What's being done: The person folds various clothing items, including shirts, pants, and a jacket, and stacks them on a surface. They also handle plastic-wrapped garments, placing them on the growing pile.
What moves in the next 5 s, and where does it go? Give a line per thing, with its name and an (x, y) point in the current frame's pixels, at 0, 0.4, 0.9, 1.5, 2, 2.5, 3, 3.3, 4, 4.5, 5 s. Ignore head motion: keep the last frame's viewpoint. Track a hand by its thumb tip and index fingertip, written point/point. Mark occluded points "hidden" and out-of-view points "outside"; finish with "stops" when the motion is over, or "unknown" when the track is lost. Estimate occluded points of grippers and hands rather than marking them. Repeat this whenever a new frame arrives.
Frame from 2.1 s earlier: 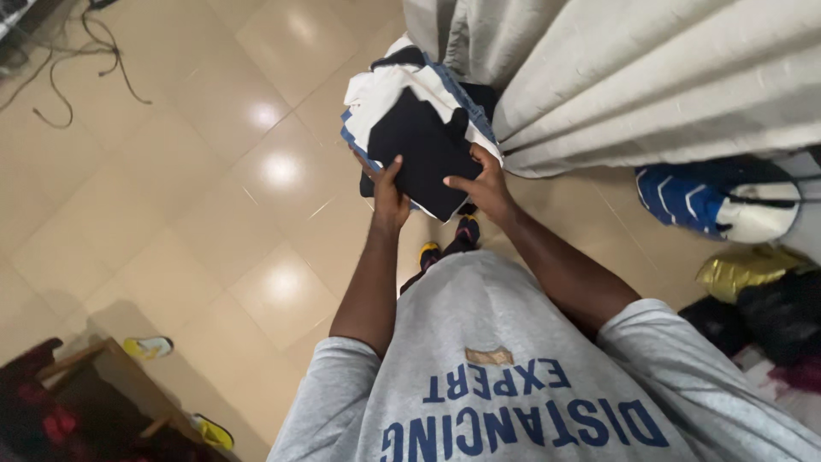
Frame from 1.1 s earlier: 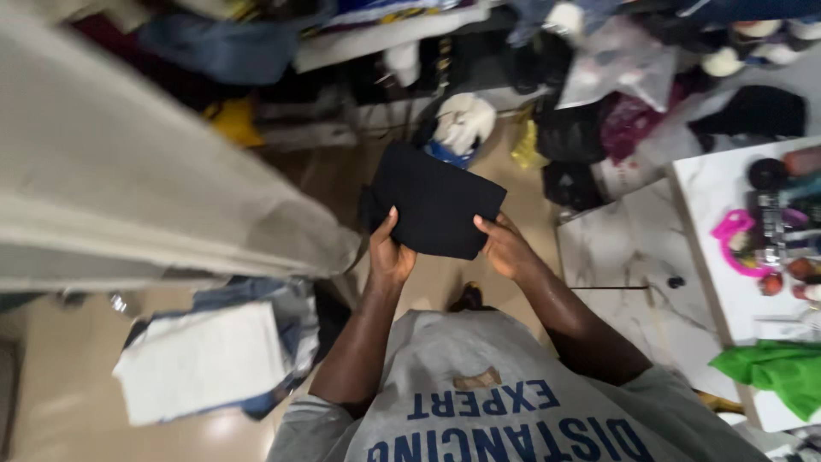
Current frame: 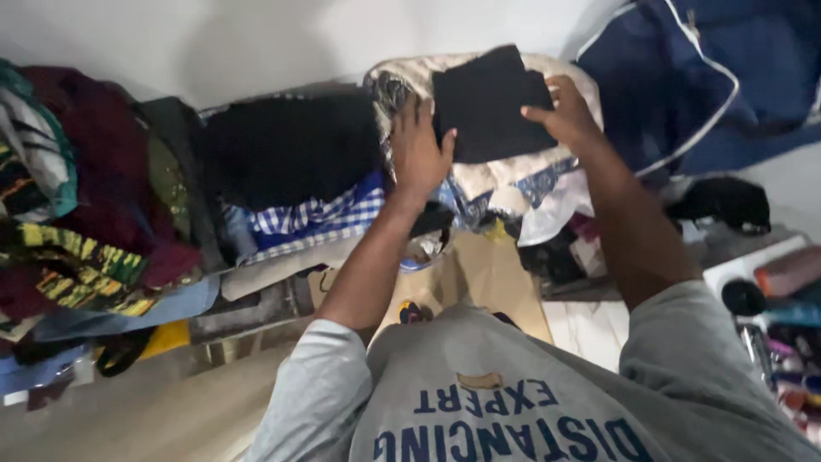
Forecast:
black folded garment: (491, 107) (451, 60) (296, 136) (275, 127) (289, 144) stops
white towel: outside outside outside outside outside outside outside outside outside (466, 256) (477, 96)
left hand: (451, 130)/(425, 95) (460, 138)/(384, 72) (262, 199)/(253, 128) (297, 221)/(271, 181) (343, 445)/(314, 426) outside outside outside outside (385, 319)/(345, 281) (415, 115)/(389, 90)
right hand: (527, 106)/(547, 76) (469, 39)/outside (319, 114)/(332, 52) (313, 212)/(295, 159) (384, 399)/(361, 389) outside outside outside (360, 454)/(340, 404) (566, 258)/(549, 203) (549, 98)/(574, 75)

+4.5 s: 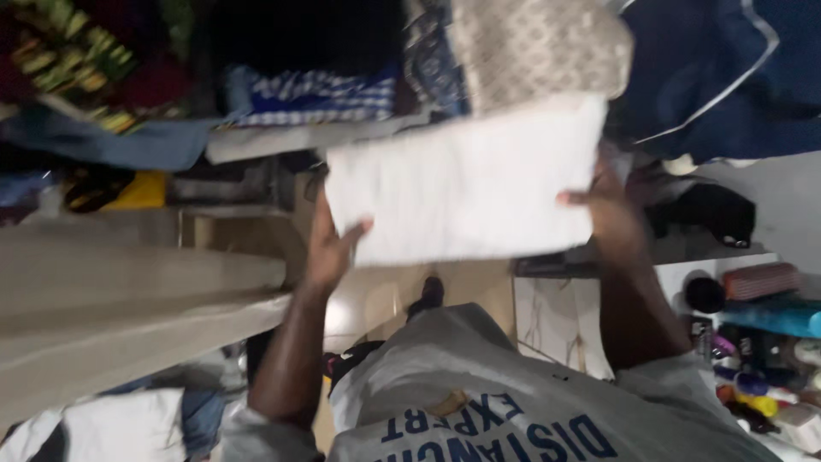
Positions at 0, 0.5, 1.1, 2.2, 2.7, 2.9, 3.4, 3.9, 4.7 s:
white towel: (462, 186) (512, 38) (525, 41) outside outside outside (315, 4) (297, 38) (297, 38)
left hand: (369, 226)/(338, 181) (444, 37)/(425, 1) (446, 41)/(428, 20) unknown
right hand: (559, 200)/(555, 147) (579, 61)/(609, 44) (578, 57)/(617, 19) outside outside outside (346, 20)/outside (313, 306)/(297, 298) (160, 405)/(153, 383)

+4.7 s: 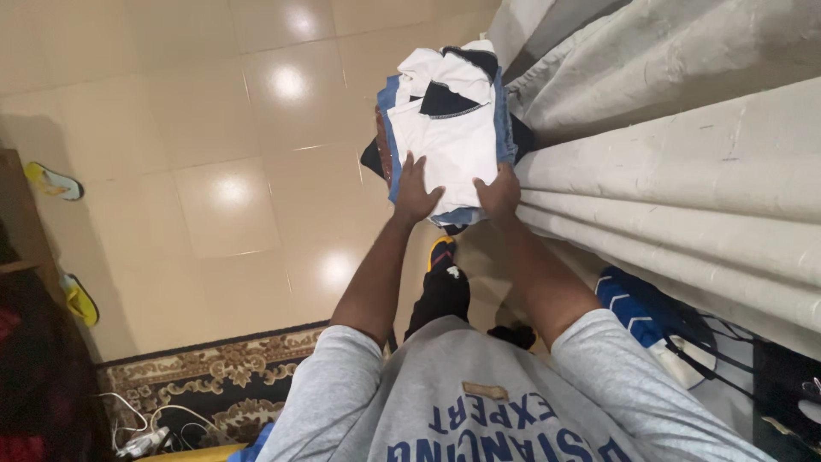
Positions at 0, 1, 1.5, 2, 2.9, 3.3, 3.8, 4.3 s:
white shirt with black collar: (446, 135) (604, 397) outside outside outside outside outside outside
left hand: (443, 190)/(421, 157) (565, 358)/(576, 340) outside outside outside (634, 401)/(650, 389) outside outside
right hand: (474, 180)/(494, 166) (654, 451)/(657, 424) outside outside outside (765, 450)/(773, 438) outside outside

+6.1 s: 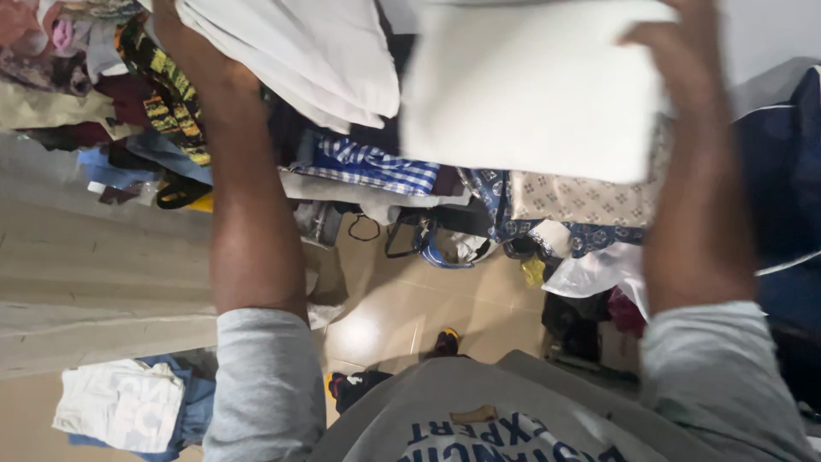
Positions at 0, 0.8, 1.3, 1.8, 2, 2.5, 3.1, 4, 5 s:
white towel: (532, 90) (637, 140) stops
white shirt with black collar: hidden (319, 41) (396, 96) (366, 124) stops
white printed T-shirt: (119, 406) (119, 406) (119, 406) (119, 406) (119, 406) (105, 400) (110, 401) (345, 283) (401, 60)
right hand: (632, 45)/(641, 19) outside (502, 100)/(511, 75) (350, 341)/(338, 329) (285, 394)/(269, 384) (182, 391)/(183, 366) (164, 389)/(181, 387) (382, 308)/(391, 257) (371, 269)/(363, 259)

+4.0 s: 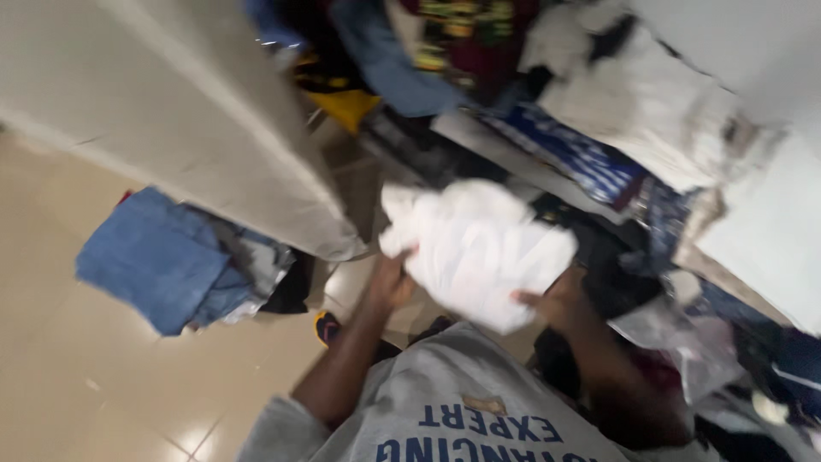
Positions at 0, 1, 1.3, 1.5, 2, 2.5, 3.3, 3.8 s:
white printed T-shirt: (477, 253) (641, 64) stops
blue folded jeans: (154, 261) (154, 261) (154, 261) (154, 261) (140, 261) (125, 271) (298, 310) (601, 328)
left hand: (415, 243)/(423, 229) (431, 251)/(426, 225) (284, 315)/(278, 307) (208, 309)/(198, 309) (136, 277)/(96, 285) (113, 286)/(86, 282) (255, 369)/(256, 350) (542, 299)/(568, 267)
right hand: (516, 293)/(532, 248) (517, 252)/(515, 239) (373, 315)/(361, 303) (290, 311)/(283, 297) (203, 254)/(205, 215) (193, 254)/(184, 227) (370, 326)/(367, 259) (566, 378)/(594, 330)

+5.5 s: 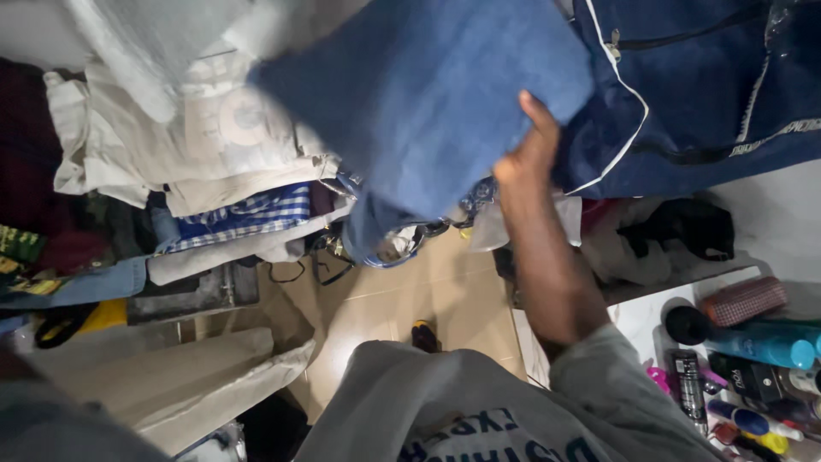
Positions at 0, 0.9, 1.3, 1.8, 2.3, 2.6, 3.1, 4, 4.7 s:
white towel: hidden (689, 35) (690, 43) (620, 36) (620, 36) (620, 36) hidden hidden hidden
blue folded jeans: (430, 96) (485, 112) (485, 112) (440, 113) (449, 110) (437, 110) (376, 164) hidden hidden
right hand: (524, 103)/(523, 81) (769, 93)/(796, 78) (820, 55)/outside (491, 85)/(510, 54) (492, 87)/(524, 48) (450, 122)/(465, 83) (331, 378)/(315, 361) outside outside

